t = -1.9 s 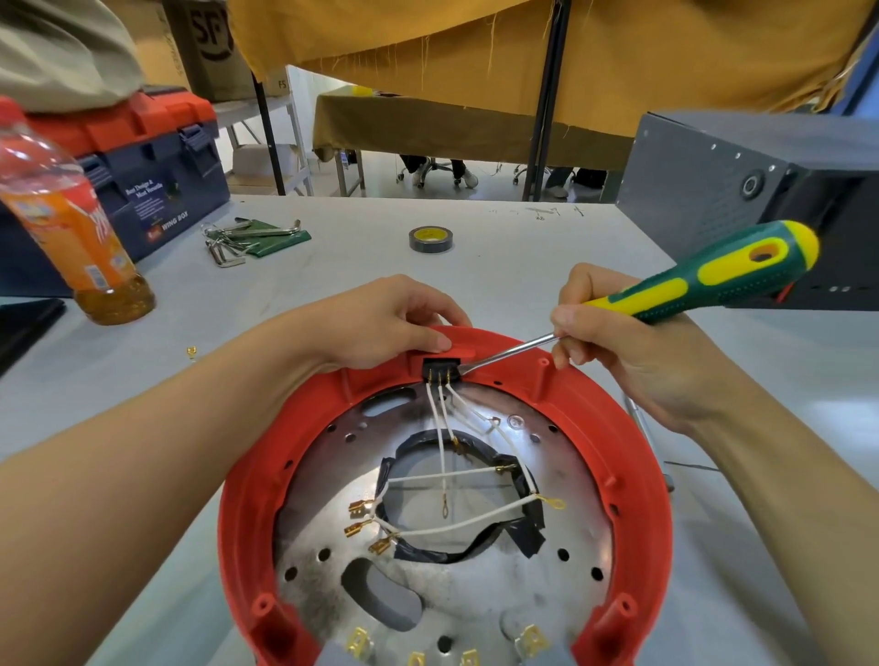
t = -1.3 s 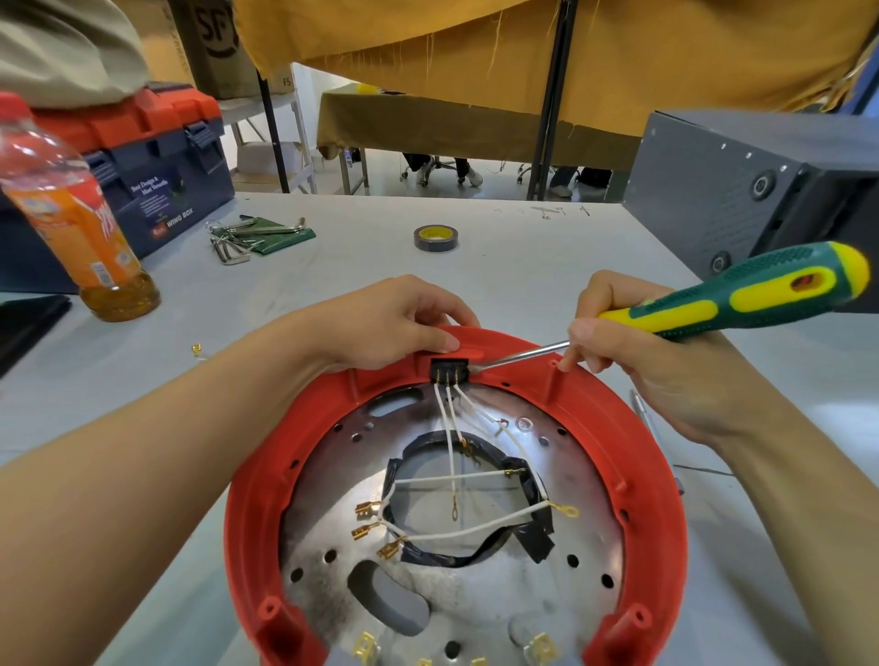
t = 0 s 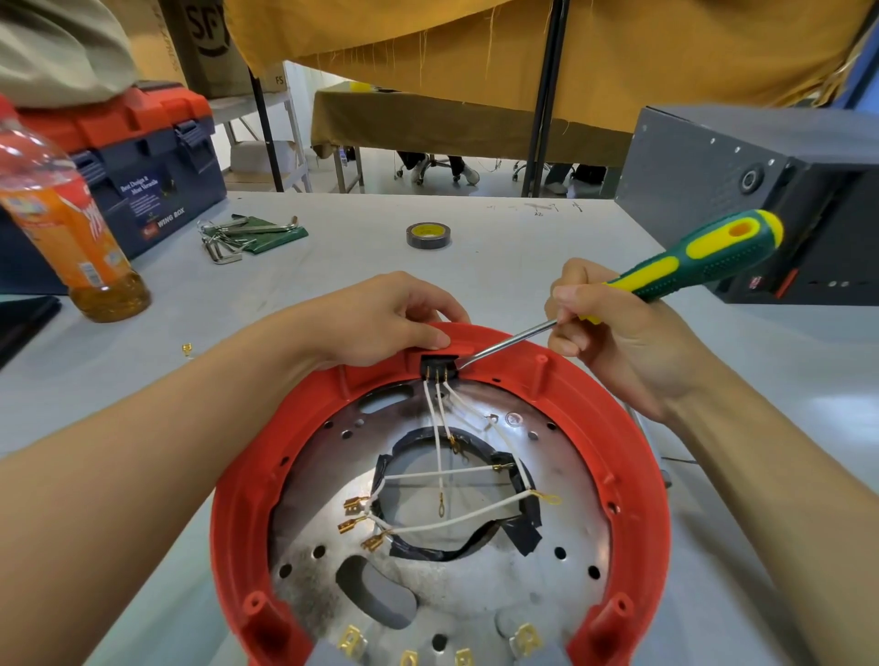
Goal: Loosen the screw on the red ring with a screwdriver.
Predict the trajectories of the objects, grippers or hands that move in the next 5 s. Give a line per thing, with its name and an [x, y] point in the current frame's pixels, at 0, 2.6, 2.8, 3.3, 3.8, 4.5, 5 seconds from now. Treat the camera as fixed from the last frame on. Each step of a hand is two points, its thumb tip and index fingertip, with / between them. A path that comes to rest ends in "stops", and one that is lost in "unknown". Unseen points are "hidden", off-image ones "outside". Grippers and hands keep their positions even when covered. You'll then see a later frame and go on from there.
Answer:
green and yellow screwdriver: [635, 282] [704, 337] [709, 309] [719, 315] [723, 327] [721, 335] [714, 342]
round cooker base with red ring: [441, 511] [401, 497] [400, 497] [393, 496] stops
left hand: [448, 333]/[470, 332] [493, 344]/[510, 331] stops
right hand: [549, 299]/[578, 317] [563, 337]/[604, 372] [590, 321]/[608, 353] [615, 319]/[609, 358] [608, 323]/[606, 354] [603, 331]/[612, 362] [596, 337]/[620, 371]

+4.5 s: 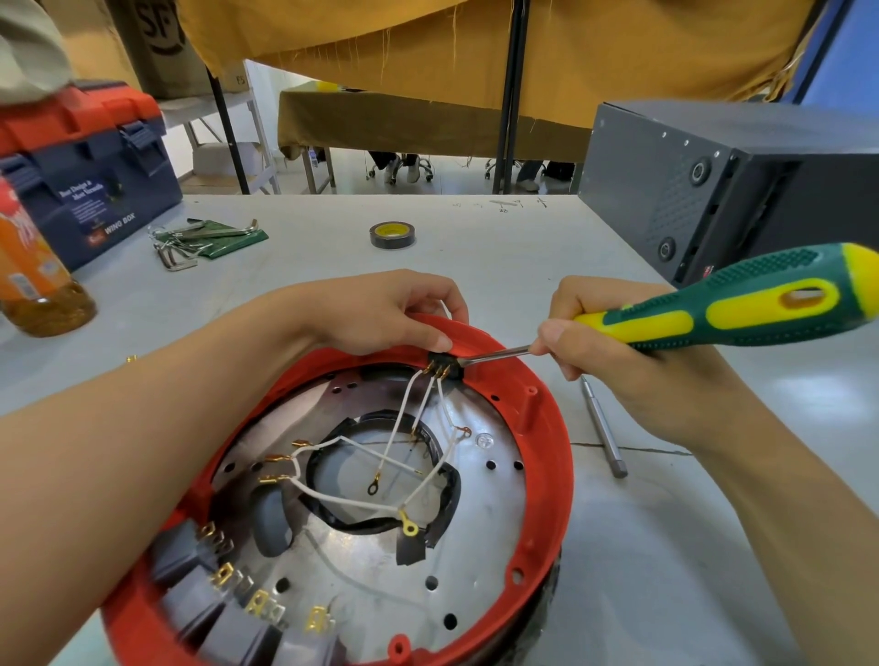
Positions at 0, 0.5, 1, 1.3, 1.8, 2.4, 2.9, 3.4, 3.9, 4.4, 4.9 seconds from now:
green and yellow screwdriver: [659, 324] [653, 331] [650, 361] [653, 308] [654, 310] [654, 313] [643, 302] [660, 345] [666, 350] [656, 377] [649, 368]
right hand: [546, 324]/[560, 356] [539, 331]/[569, 364] [525, 345]/[550, 376] [550, 316]/[555, 354] unknown

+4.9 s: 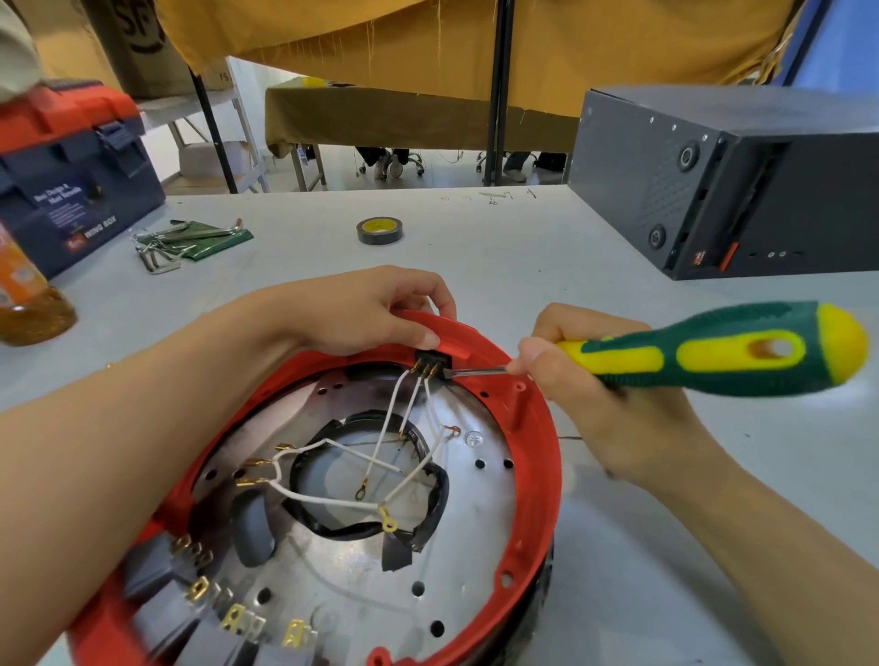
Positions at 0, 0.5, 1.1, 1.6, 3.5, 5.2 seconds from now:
green and yellow screwdriver: [637, 358] [657, 326] [664, 353] [663, 352] [650, 356] [646, 348]
right hand: [519, 343]/[548, 390] [552, 316]/[538, 358] [554, 327]/[549, 378] [555, 326]/[544, 366] [517, 340]/[532, 376] [520, 342]/[543, 380]

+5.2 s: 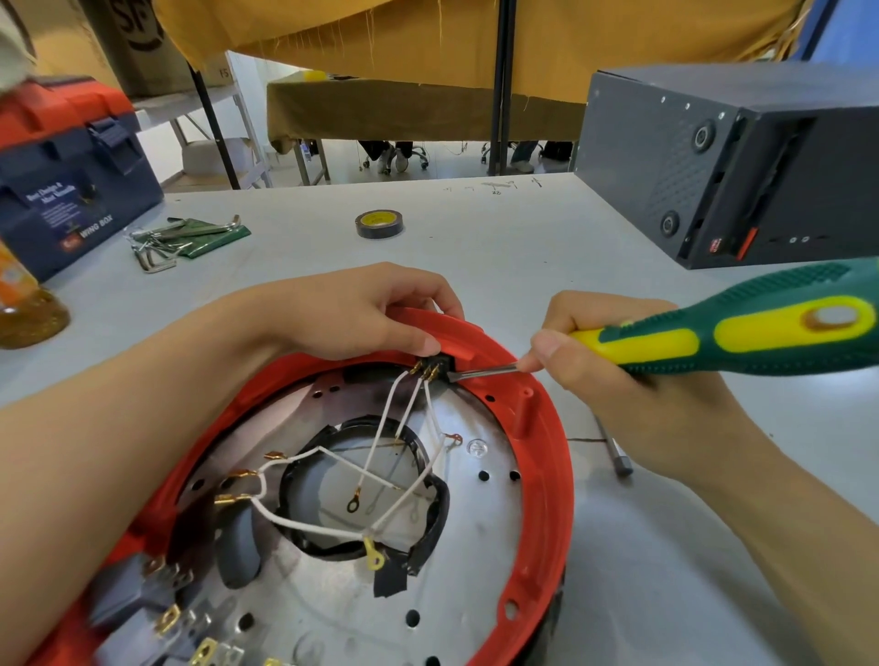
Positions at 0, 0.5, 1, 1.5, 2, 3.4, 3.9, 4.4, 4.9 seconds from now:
green and yellow screwdriver: [662, 345] [668, 352] [659, 341] [661, 325] [660, 317] [687, 306] [659, 271] [732, 304] [775, 360]
round cooker base with red ring: [332, 514] [332, 514] [331, 514] [332, 516] [332, 514] [333, 518] [329, 517] [310, 569] [310, 569]
white wire harness with brass terminals: [327, 530] [327, 530] [327, 530] [327, 530] [327, 530] [327, 530] [327, 530] [327, 530] [302, 557]
left hand: [440, 346]/[466, 331] [440, 345]/[466, 330] [440, 345]/[465, 329] [447, 346]/[469, 331] [441, 346]/[466, 330] [431, 349]/[469, 330] [434, 347]/[470, 329] [426, 322]/[446, 298] [348, 477]/[359, 475]
right hand: [522, 339]/[548, 380] [512, 341]/[542, 392] [524, 338]/[533, 384] [551, 318]/[537, 367] [546, 324]/[535, 363] [567, 303]/[573, 337] [527, 277]/[555, 313] [592, 289]/[601, 337] [610, 331]/[624, 395]

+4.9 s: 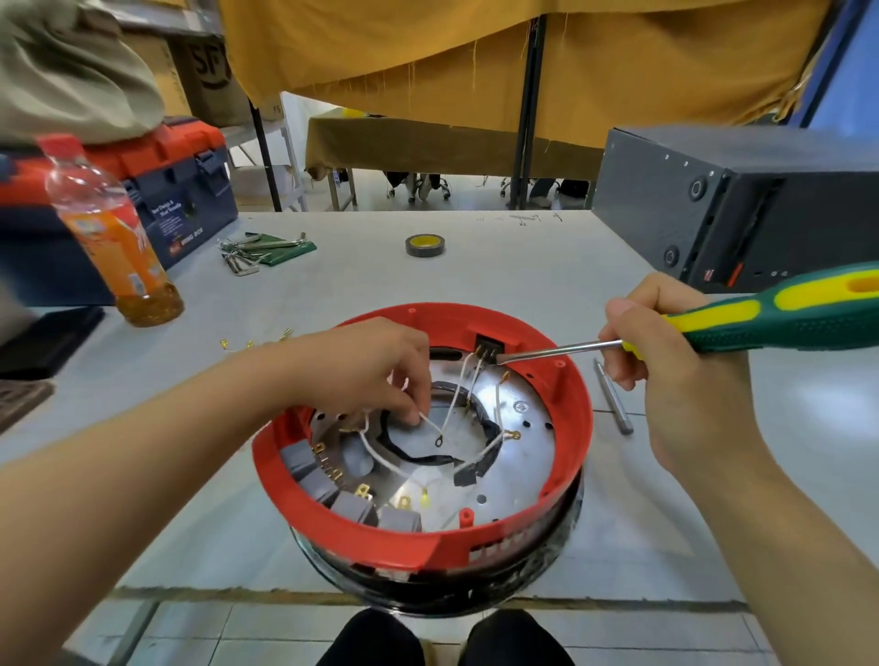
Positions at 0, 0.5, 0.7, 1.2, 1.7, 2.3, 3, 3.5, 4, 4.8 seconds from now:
green and yellow screwdriver: [707, 321] [692, 334] [668, 332] [585, 328] [574, 332] [570, 331] [579, 331] [633, 339] [679, 284] [602, 234]
round cooker base with red ring: [429, 446] [429, 446] [429, 446] [429, 446] [429, 446] [429, 446] [429, 446] [419, 443] [406, 435] [400, 436]
white wire harness with brass terminals: [419, 442] [426, 345] [367, 331] [144, 381] [146, 418] [107, 406] [213, 339] stops
left hand: [425, 420]/[433, 419] [408, 336]/[418, 335] [354, 308]/[355, 301] [154, 357]/[165, 344] [168, 408]/[177, 401] [115, 401]/[123, 396] [188, 332]/[200, 330] [444, 316]/[446, 282] [471, 319]/[479, 309] [496, 334]/[508, 327]
right hand: [616, 305]/[625, 349] [604, 300]/[608, 326] [581, 306]/[586, 326] [553, 302]/[548, 331] [554, 297]/[541, 330] [559, 293]/[548, 322] [544, 301]/[543, 335] [561, 300]/[560, 339] [610, 261]/[612, 309] [534, 259]/[552, 286]

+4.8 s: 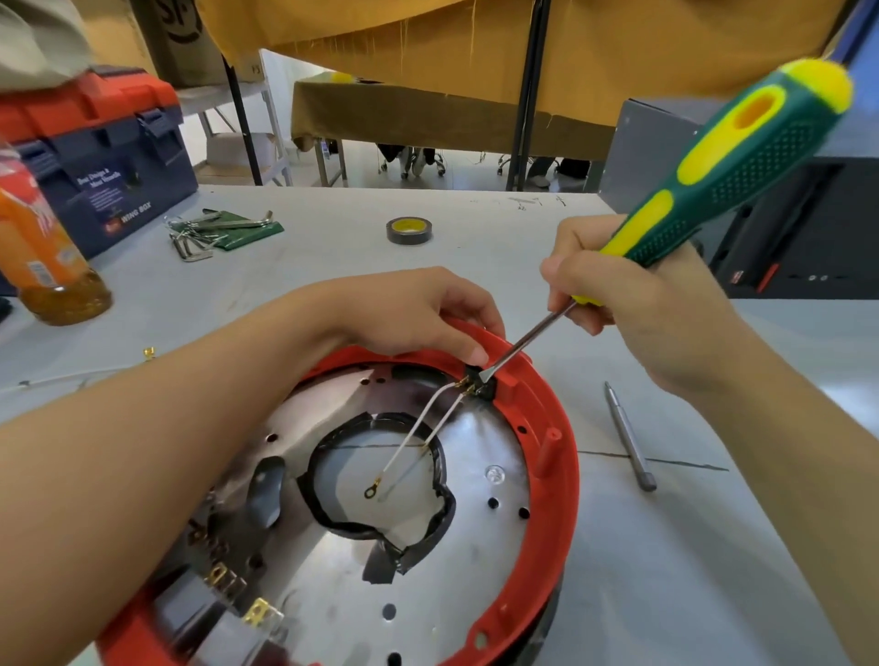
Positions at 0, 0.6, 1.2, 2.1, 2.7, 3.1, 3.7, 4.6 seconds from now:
green and yellow screwdriver: [639, 236] [570, 230] [614, 217] [605, 221] [646, 258] [688, 321] [693, 311] [694, 319]
right hand: [541, 267]/[564, 303] [489, 281]/[540, 298] [520, 268]/[552, 296] [512, 268]/[550, 291] [527, 294]/[568, 322] [569, 325]/[599, 358] [589, 313]/[607, 353] [580, 315]/[598, 353]

